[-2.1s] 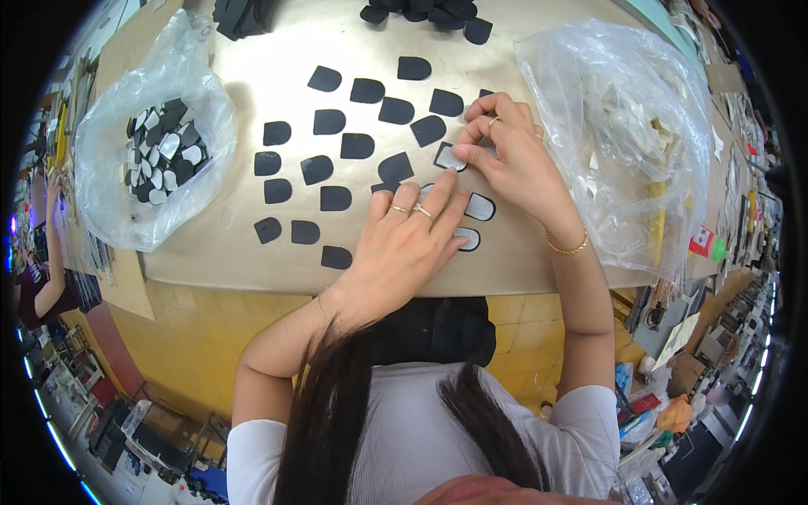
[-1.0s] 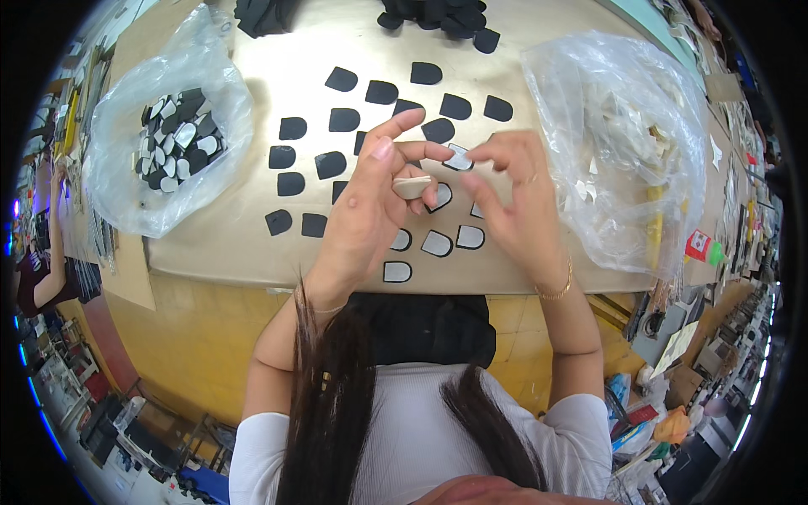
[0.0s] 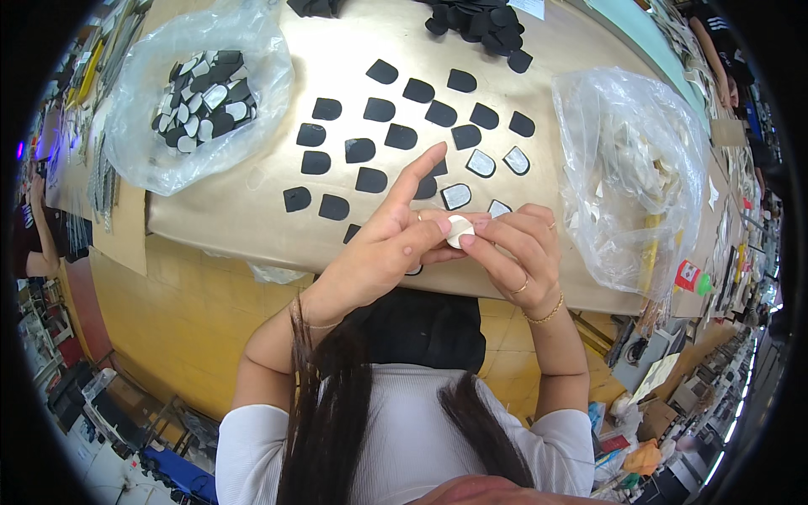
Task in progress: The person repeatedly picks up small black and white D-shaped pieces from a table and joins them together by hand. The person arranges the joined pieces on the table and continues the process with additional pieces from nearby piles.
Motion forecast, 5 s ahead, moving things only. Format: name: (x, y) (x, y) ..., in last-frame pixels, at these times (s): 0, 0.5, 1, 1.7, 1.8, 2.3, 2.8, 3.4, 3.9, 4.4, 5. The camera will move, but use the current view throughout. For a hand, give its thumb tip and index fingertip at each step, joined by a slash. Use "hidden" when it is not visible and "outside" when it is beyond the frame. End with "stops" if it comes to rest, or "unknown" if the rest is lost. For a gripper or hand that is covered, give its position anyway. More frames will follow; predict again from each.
small stack of white D-shaped pieces: (460, 231) (454, 239) (458, 248) (456, 244) (457, 244) (455, 259) (411, 226) (357, 258) (355, 291) (361, 289) (360, 284)
white D-shaped piece: hidden hidden hidden hidden hidden hidden hidden (391, 196) (370, 249) (368, 245) (367, 240)
left hand: (445, 215)/(436, 153) (439, 227)/(423, 143) (444, 244)/(430, 150) (446, 242)/(445, 189) (452, 251)/(455, 216) (448, 255)/(447, 262) (400, 217)/(409, 225) (355, 267)/(353, 257) (345, 296)/(344, 289) (351, 295)/(346, 288) (353, 293)/(350, 283)
right hand: (468, 246)/(462, 232) (467, 251)/(454, 236) (466, 262)/(456, 252) (473, 268)/(460, 254) (474, 268)/(463, 253) (473, 279)/(458, 265) (495, 228)/(499, 202) (406, 189)/(402, 181) (387, 244)/(389, 239) (386, 239)/(388, 235) (379, 243)/(389, 230)

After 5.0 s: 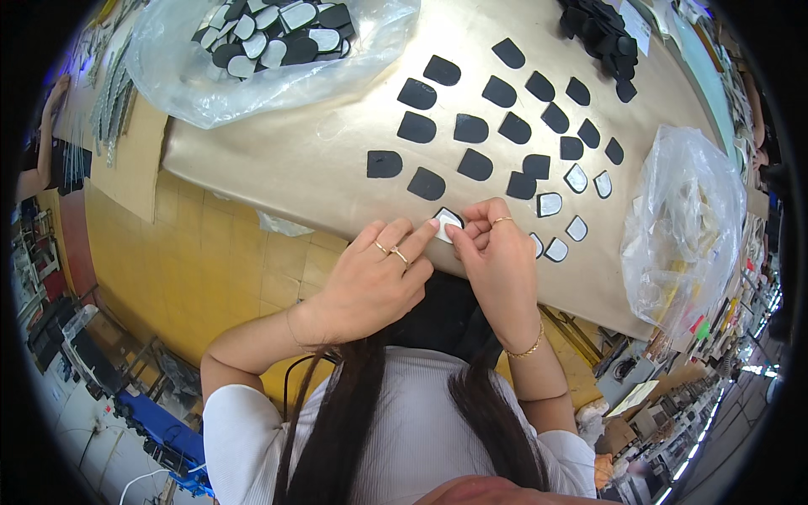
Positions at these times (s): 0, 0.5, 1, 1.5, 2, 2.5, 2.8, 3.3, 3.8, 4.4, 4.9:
small stack of white D-shaped pieces: (424, 269) (425, 265) (434, 255) (467, 243) hidden hidden hidden hidden hidden hidden hidden
white D-shaped piece: hidden hidden (480, 190) (474, 167) (470, 163) (474, 165) stops
left hand: (412, 277)/(415, 267) (412, 272)/(416, 264) (423, 266)/(422, 256) (451, 248)/(451, 240) (458, 238)/(458, 230) (458, 236)/(461, 227) (458, 238)/(459, 230) (460, 237)/(460, 231) (464, 225)/(461, 217) (463, 216)/(459, 205) (461, 212)/(458, 197)
right hand: (453, 229)/(466, 218) (448, 239)/(460, 222) (491, 185)/(501, 179) (480, 166)/(492, 163) (480, 159)/(491, 150) (479, 171)/(486, 158) (479, 171)/(490, 160) (496, 162)/(506, 156) (476, 127)/(491, 125) (475, 123)/(489, 120) (475, 118)/(487, 121)

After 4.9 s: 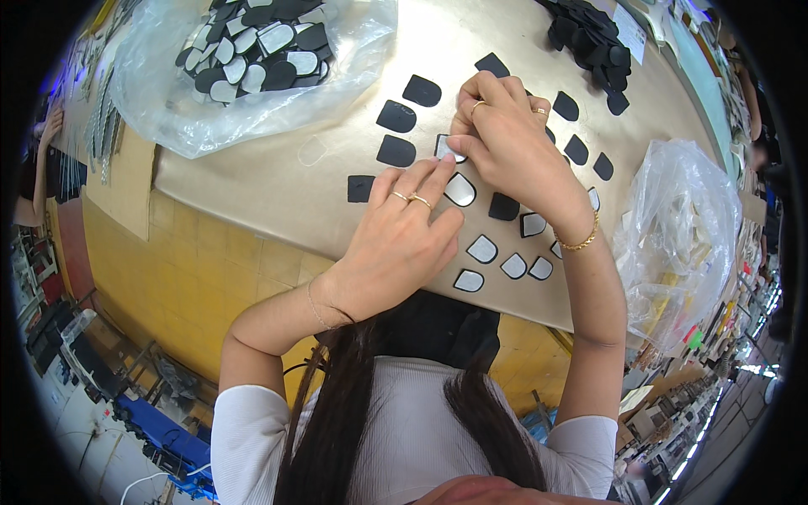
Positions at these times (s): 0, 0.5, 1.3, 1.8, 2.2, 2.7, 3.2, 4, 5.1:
white D-shaped piece: hidden hidden (457, 188) (513, 204) (498, 205) (499, 205) (500, 203) hidden hidden
left hand: (443, 232)/(440, 218) (439, 215)/(439, 202) (437, 250)/(434, 243) (444, 267)/(442, 255) (465, 278)/(465, 271) (473, 275)/(474, 266) (474, 266)/(479, 257) (440, 262)/(439, 253) (444, 253)/(447, 242)
right hand: (459, 136)/(470, 139) (477, 175)/(486, 152) (458, 207)/(466, 205) (515, 202)/(526, 198) (500, 205)/(513, 201) (496, 205)/(511, 197) (511, 201)/(531, 185) (460, 197)/(474, 190) (465, 206)/(477, 200)

